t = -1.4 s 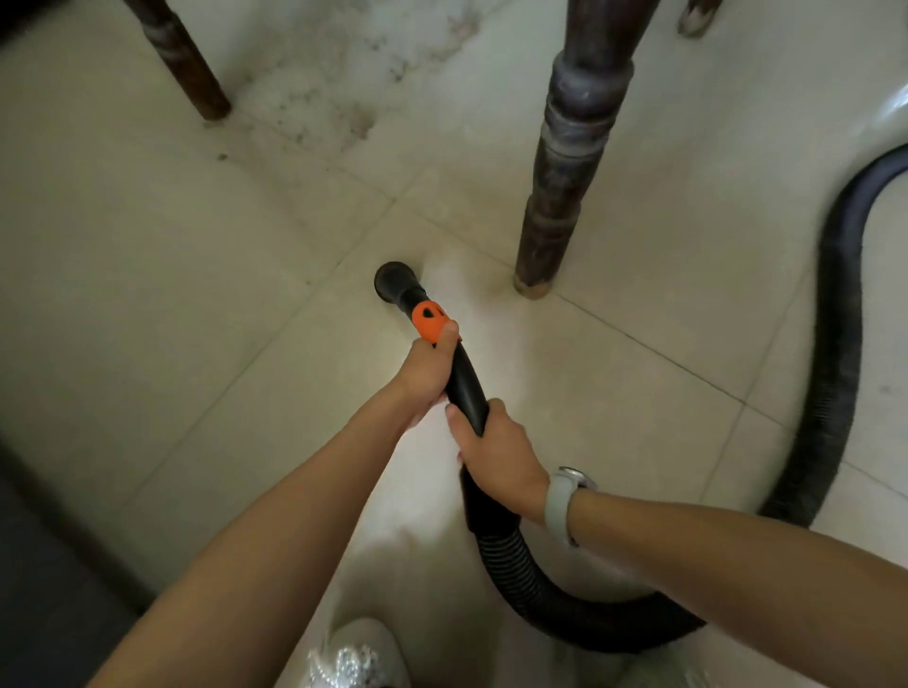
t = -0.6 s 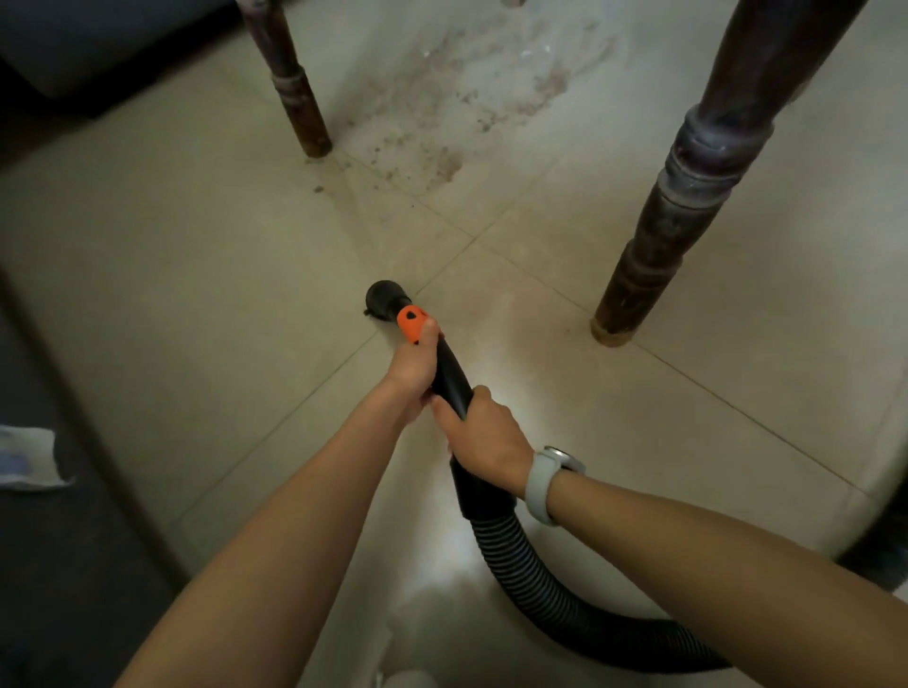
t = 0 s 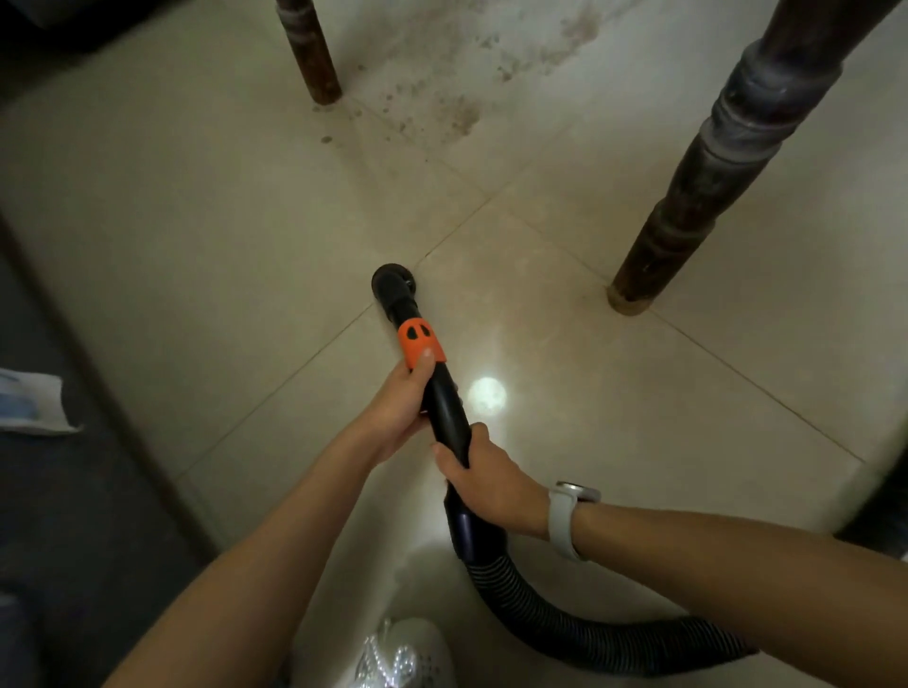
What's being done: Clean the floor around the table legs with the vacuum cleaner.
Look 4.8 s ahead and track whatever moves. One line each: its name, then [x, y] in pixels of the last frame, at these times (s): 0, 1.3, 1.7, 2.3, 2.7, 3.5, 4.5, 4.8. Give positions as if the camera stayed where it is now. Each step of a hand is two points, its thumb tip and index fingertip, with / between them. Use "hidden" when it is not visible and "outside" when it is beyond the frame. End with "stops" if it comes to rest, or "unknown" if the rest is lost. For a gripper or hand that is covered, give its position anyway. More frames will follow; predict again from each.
black vacuum hose with orange-trimmed handle and round nozzle: [445, 411] [512, 427] [594, 420] [591, 462] [593, 453] [661, 523] [510, 357] [423, 226]
left hand: [435, 347]/[448, 367] [495, 340]/[500, 358] [607, 337]/[595, 348] [614, 382]/[609, 392] [618, 373]/[613, 385] [704, 437]/[691, 449] [499, 284]/[507, 306] [384, 169]/[403, 194]
right hand: [430, 442]/[451, 443] [496, 453]/[520, 463] [574, 440]/[589, 456] [565, 485]/[584, 502] [568, 477]/[585, 488] [630, 535]/[635, 555] [492, 377]/[511, 392] [398, 234]/[430, 258]

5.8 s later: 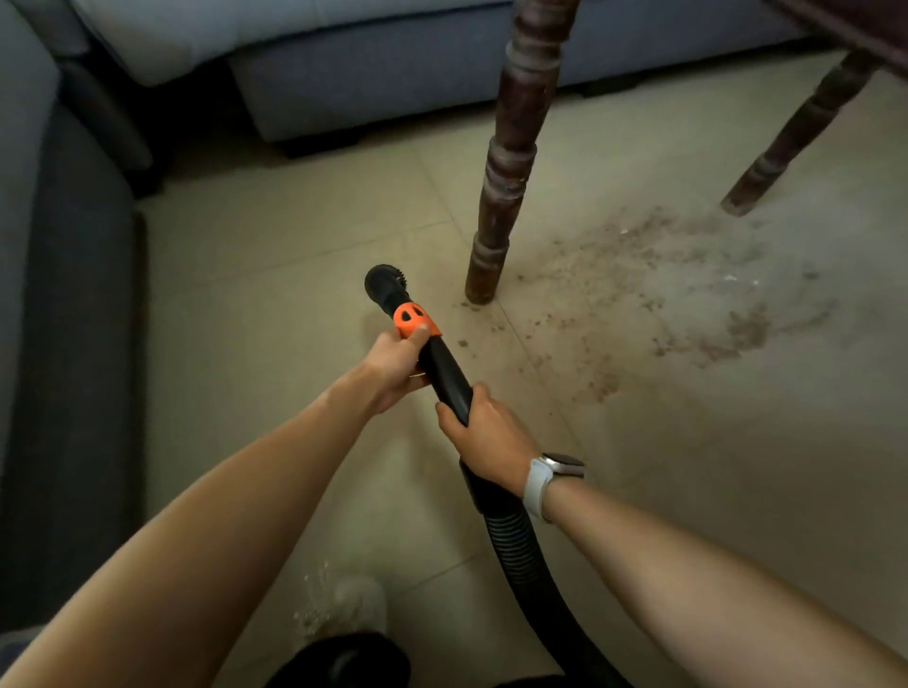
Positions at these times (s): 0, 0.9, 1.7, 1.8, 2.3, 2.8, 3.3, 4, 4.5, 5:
black vacuum hose with orange-trimmed handle and round nozzle: [448, 379] [509, 463] [484, 379] [485, 370] [501, 403] [501, 399] [525, 431] [539, 449] [554, 500] [547, 446]
left hand: [429, 326]/[432, 333] [496, 409]/[495, 409] [468, 333]/[472, 341] [472, 326]/[474, 334] [491, 355]/[496, 363] [494, 351]/[499, 359] [518, 386]/[521, 390] [532, 401]/[531, 403] [549, 451]/[548, 448] [539, 399]/[540, 407]
right hand: [437, 402]/[466, 408] [493, 484]/[514, 493] [470, 393]/[491, 405] [474, 383]/[496, 395] [488, 419]/[508, 429] [484, 415]/[500, 419] [505, 446]/[522, 450] [519, 456]/[536, 466] [534, 510]/[548, 515] [529, 453]/[546, 463]

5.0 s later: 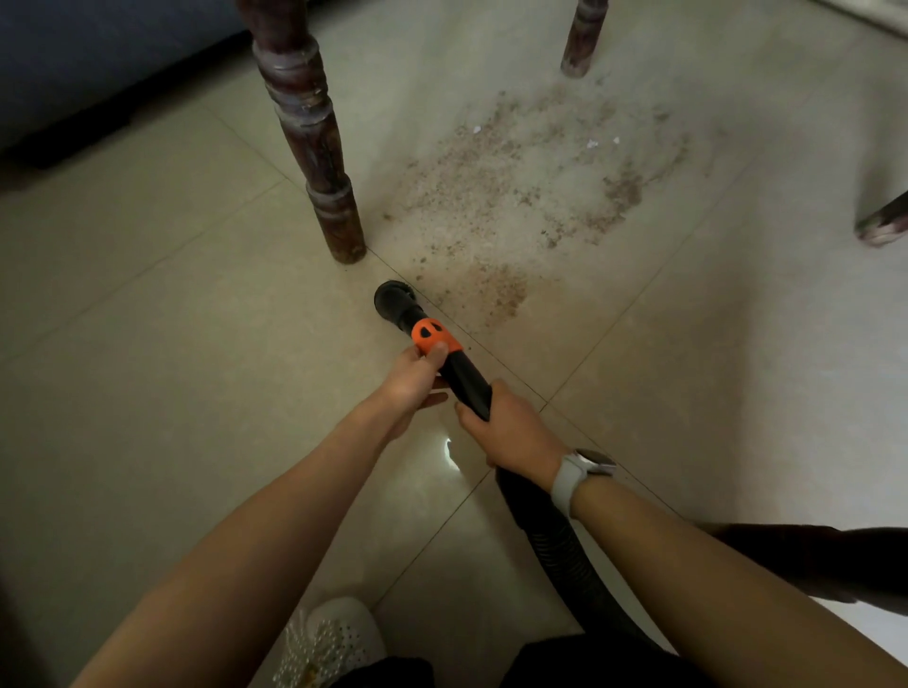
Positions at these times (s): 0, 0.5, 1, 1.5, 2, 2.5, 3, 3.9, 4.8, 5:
black vacuum hose with orange-trimmed handle and round nozzle: [470, 386] [565, 461] [583, 469] [557, 462] [524, 441] [571, 507] [552, 506] [602, 398] [577, 408] [609, 386]
left hand: [444, 341]/[450, 348] [538, 412]/[542, 413] [556, 423]/[557, 424] [532, 415]/[532, 415] [438, 438]/[404, 413] [414, 498]/[390, 443] [405, 497]/[379, 442] [434, 445]/[409, 404] [415, 468]/[399, 403] [419, 456]/[399, 401]
right hand: [452, 402]/[475, 404] [545, 478]/[565, 484] [566, 488]/[581, 494] [542, 481]/[558, 484] [482, 409]/[500, 358] [530, 480]/[533, 428] [507, 490]/[500, 436] [567, 366]/[586, 357] [533, 381]/[545, 374] [570, 354]/[583, 354]

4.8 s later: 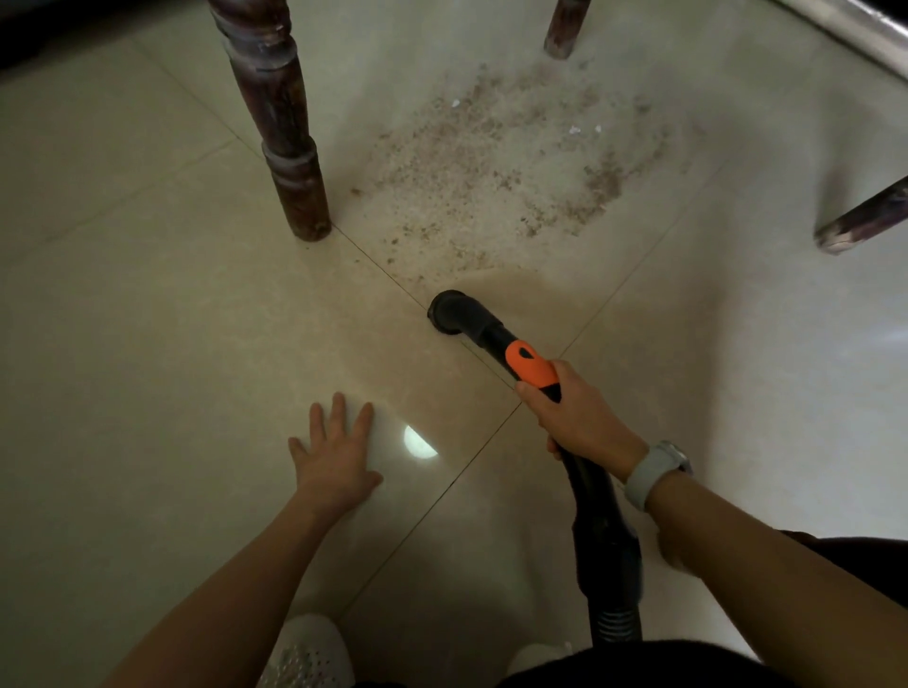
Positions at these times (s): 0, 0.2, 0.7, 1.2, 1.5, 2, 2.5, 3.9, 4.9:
black vacuum hose with orange-trimmed handle and round nozzle: [560, 410] [593, 386] [598, 369] [548, 358] [521, 369] [485, 407] [435, 354] [404, 348] [429, 350]
left hand: [382, 468]/[366, 398] [386, 455]/[365, 395] [427, 382]/[405, 317] [423, 363]/[408, 334] [504, 314]/[487, 309] [460, 338]/[455, 342] [409, 286]/[409, 295] [366, 289]/[365, 296] [399, 288]/[396, 292]
right hand: [516, 380]/[527, 372] [555, 352]/[567, 352] [565, 347]/[580, 351] [525, 371]/[537, 373] [498, 383]/[515, 388] [472, 438]/[487, 441] [420, 373]/[442, 380] [395, 371]/[421, 373] [414, 370]/[440, 372]

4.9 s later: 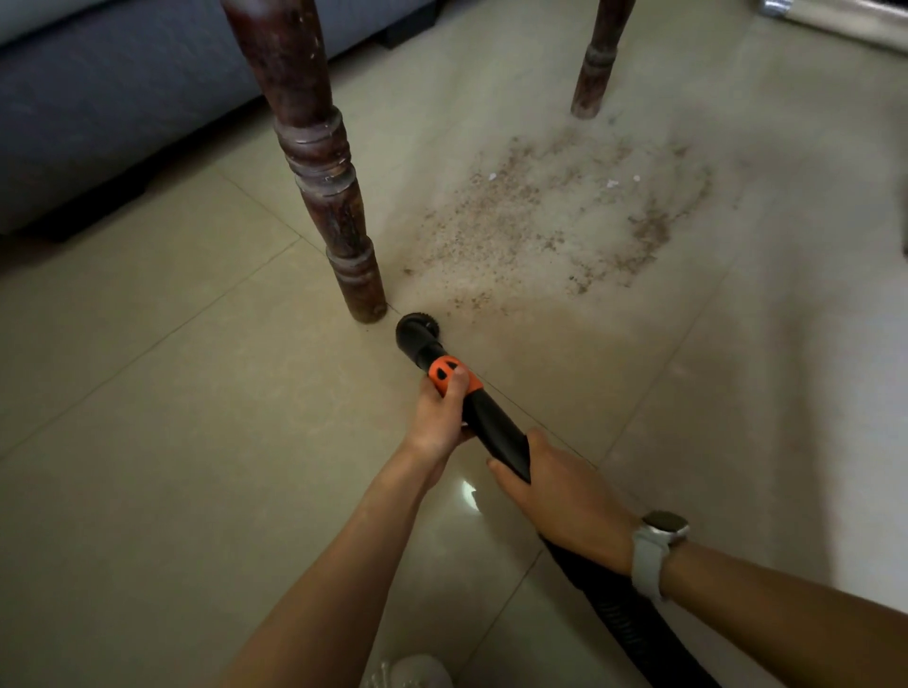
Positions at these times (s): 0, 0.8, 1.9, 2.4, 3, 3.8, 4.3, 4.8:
black vacuum hose with orange-trimmed handle and round nozzle: [495, 430] [490, 364] [480, 380] [549, 432] [587, 420] [548, 368] [500, 315] [521, 282]
left hand: [459, 368]/[456, 370] [457, 310]/[455, 316] [453, 319]/[457, 327] [517, 365]/[514, 370] [560, 354]/[549, 358] [504, 326]/[484, 331] [439, 440]/[403, 380] [439, 440]/[404, 379]
right hand: [484, 456]/[508, 453] [479, 386]/[501, 393] [466, 398]/[487, 404] [538, 457]/[562, 468] [573, 445]/[590, 459] [534, 386]/[549, 403] [486, 327]/[500, 345] [505, 292]/[519, 315]

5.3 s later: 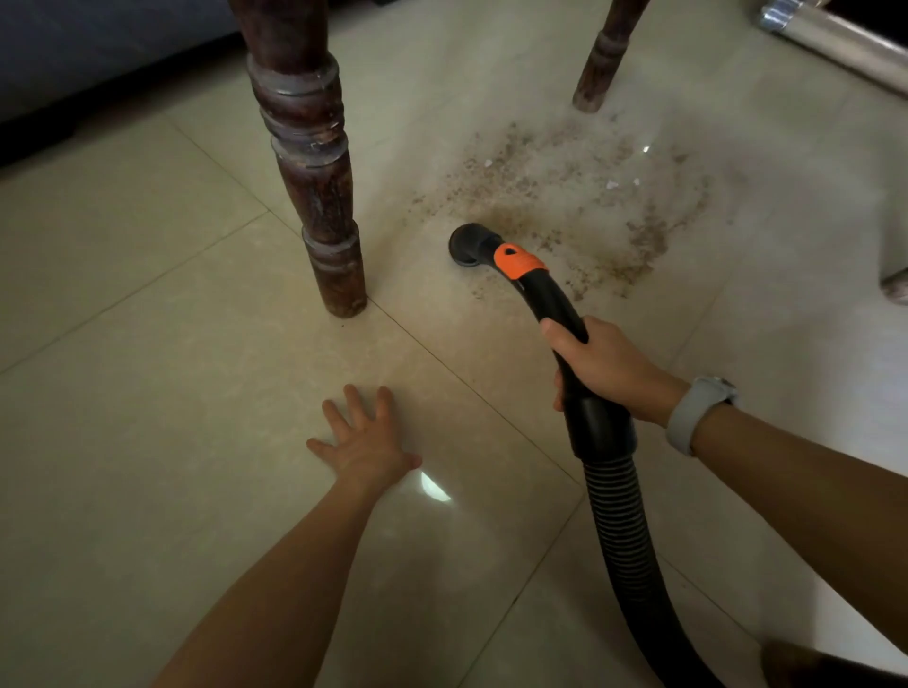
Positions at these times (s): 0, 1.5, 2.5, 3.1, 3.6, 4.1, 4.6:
black vacuum hose with orange-trimmed handle and round nozzle: [556, 311] [654, 374] [628, 472] [609, 528] [659, 457] [651, 446] [628, 510]
left hand: [418, 454]/[382, 386] [437, 482]/[414, 428] [441, 509]/[427, 463] [406, 544]/[386, 484] [472, 498]/[447, 449] [547, 409]/[533, 400] [560, 423]/[543, 423]
right hand: [539, 323]/[550, 345] [635, 389]/[643, 418] [606, 493]/[622, 525] [587, 548]/[595, 520] [631, 465]/[644, 453] [618, 453]/[631, 459] [609, 540]/[629, 545]

